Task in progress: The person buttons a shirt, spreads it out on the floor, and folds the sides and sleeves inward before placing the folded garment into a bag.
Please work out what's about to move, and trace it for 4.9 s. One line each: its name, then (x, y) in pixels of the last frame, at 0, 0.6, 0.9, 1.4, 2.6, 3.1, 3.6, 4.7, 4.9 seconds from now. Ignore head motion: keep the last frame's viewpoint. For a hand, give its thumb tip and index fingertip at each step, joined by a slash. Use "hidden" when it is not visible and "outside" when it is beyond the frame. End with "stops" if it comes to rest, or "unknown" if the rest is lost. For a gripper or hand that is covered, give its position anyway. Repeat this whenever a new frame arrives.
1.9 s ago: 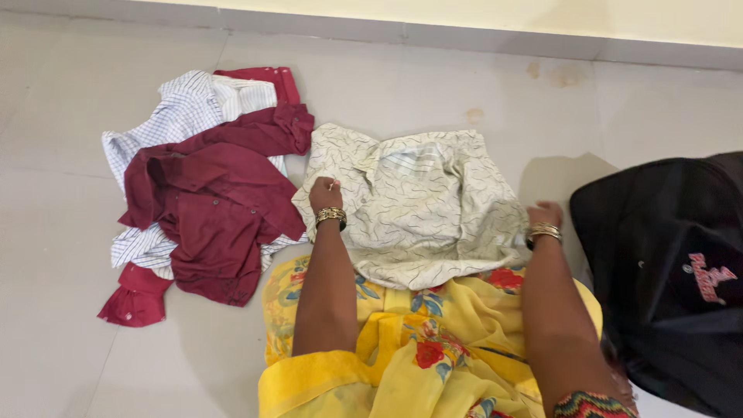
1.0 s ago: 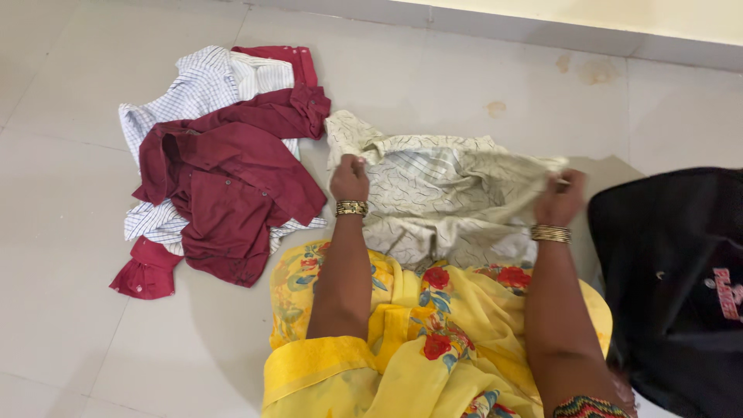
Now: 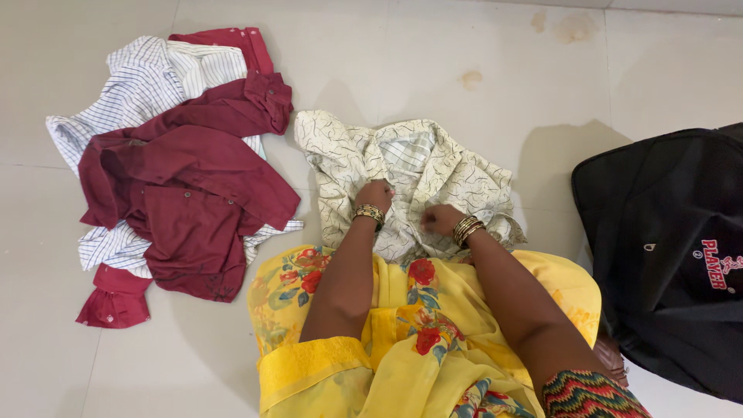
left hand: (394, 190)/(389, 191) (393, 187)/(386, 186) (391, 184)/(387, 185) (391, 180)/(387, 180) (416, 209)/(412, 207) (411, 220)/(408, 218) (413, 220)/(414, 218) (390, 214)/(388, 208) (400, 218)/(397, 210)
right hand: (426, 229)/(425, 223) (443, 183)/(447, 181) (444, 185)/(445, 182) (435, 182)/(439, 187) (427, 212)/(435, 218) (426, 231)/(432, 238) (423, 232)/(426, 235) (436, 220)/(440, 228) (435, 220)/(441, 227)

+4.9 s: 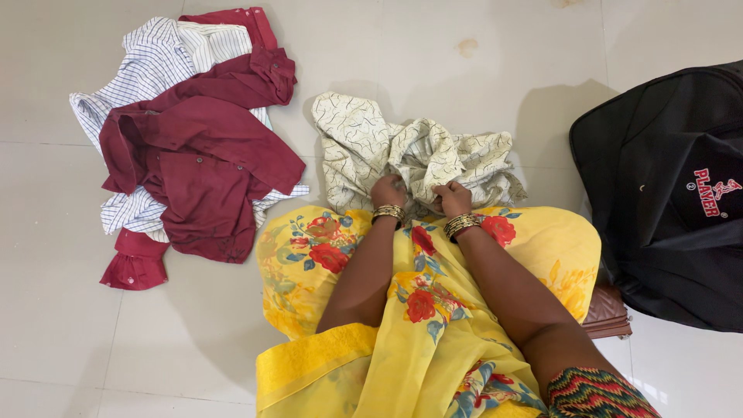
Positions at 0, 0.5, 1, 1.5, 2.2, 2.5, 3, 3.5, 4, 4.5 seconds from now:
left hand: (401, 186)/(398, 178) (407, 192)/(407, 190) (411, 172)/(408, 174) (421, 179)/(414, 179) stops

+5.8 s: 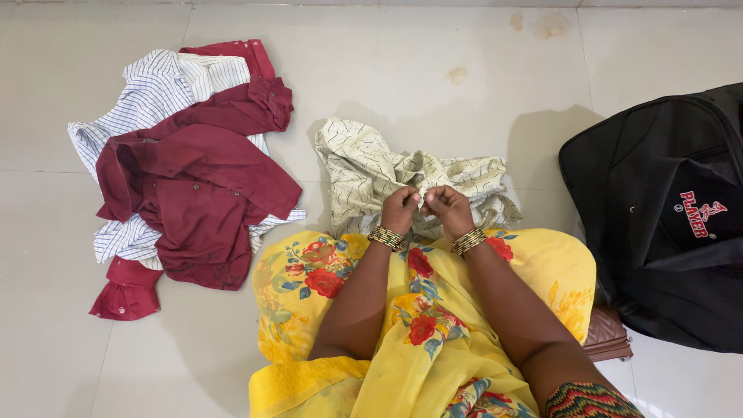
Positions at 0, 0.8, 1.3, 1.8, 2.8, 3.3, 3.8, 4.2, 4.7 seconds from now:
right hand: (428, 197)/(427, 195) (442, 179)/(447, 173) (426, 196)/(430, 186) (430, 194)/(432, 193) (433, 191)/(429, 192) (421, 200)/(426, 198) (427, 193)/(432, 191) (423, 198)/(428, 195) (420, 204)/(425, 198)

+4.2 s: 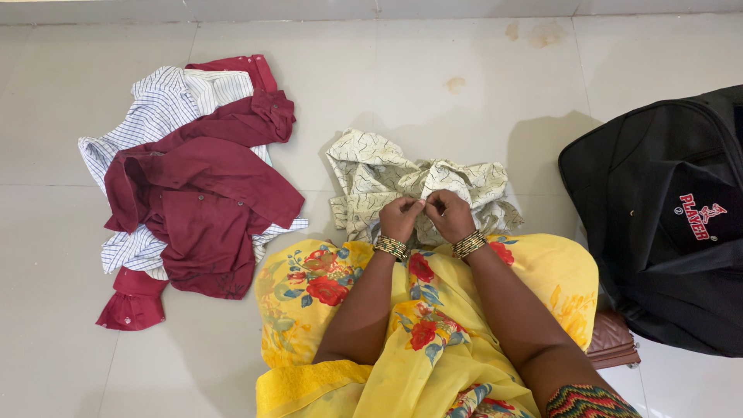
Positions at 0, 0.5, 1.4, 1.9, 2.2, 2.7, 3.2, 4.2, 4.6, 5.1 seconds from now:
left hand: (421, 202)/(418, 203) (420, 204)/(416, 206) (423, 203)/(419, 198) (424, 208)/(416, 188) (427, 203)/(418, 183) (425, 199)/(421, 189) (428, 203)/(428, 199) (428, 203)/(428, 203) (417, 194)/(418, 195) (417, 194)/(418, 189)
right hand: (425, 204)/(430, 202) (422, 211)/(427, 205) (424, 204)/(430, 199) (456, 186)/(466, 182) (454, 187)/(458, 178) (449, 191)/(449, 178) (461, 181)/(465, 176) (442, 189)/(447, 179) (432, 199)/(433, 192) (447, 192)/(454, 182)

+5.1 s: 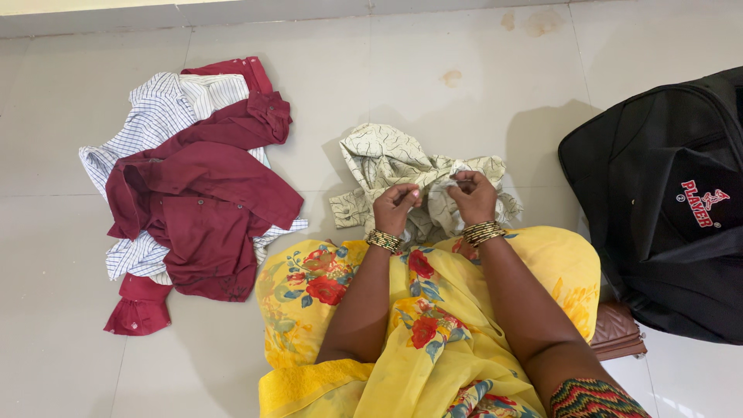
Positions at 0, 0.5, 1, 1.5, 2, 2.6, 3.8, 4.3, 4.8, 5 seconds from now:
left hand: (416, 192)/(417, 187) (423, 201)/(426, 195) (421, 203)/(421, 198) (420, 202)/(420, 198) (421, 202)/(422, 196) (418, 198)/(415, 197) (417, 201)/(420, 194) (434, 209)/(426, 191) (422, 197)/(418, 196) (425, 198)/(420, 196)
right hand: (446, 189)/(452, 178) (432, 198)/(441, 178) (429, 202)/(436, 180) (429, 203)/(434, 181) (430, 202)/(438, 181) (421, 207)/(427, 186) (425, 201)/(435, 181) (454, 181)/(462, 162) (451, 181)/(457, 159) (443, 190)/(447, 162)

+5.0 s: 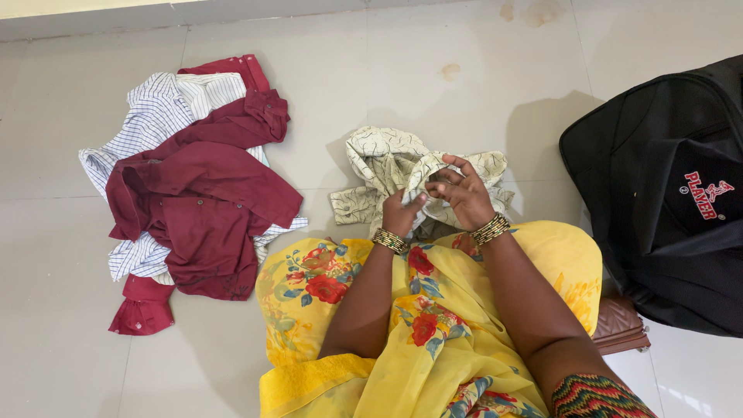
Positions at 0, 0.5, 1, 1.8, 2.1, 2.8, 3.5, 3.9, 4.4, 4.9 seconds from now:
left hand: (425, 196)/(419, 194) (403, 184)/(405, 183) (393, 181)/(410, 184) (422, 200)/(413, 199) (425, 198)/(418, 197) (419, 195)/(418, 186) (419, 196)/(418, 189) (421, 196)/(418, 188) (417, 192)/(411, 183) (416, 195)/(408, 182)
right hand: (442, 187)/(446, 159) (431, 204)/(428, 186) (429, 195)/(432, 194) (431, 190)/(433, 193) (434, 189)/(437, 192) (430, 192)/(433, 191) (437, 191)/(434, 190) (426, 199)/(428, 196) (421, 202)/(426, 196) (421, 204)/(427, 195)

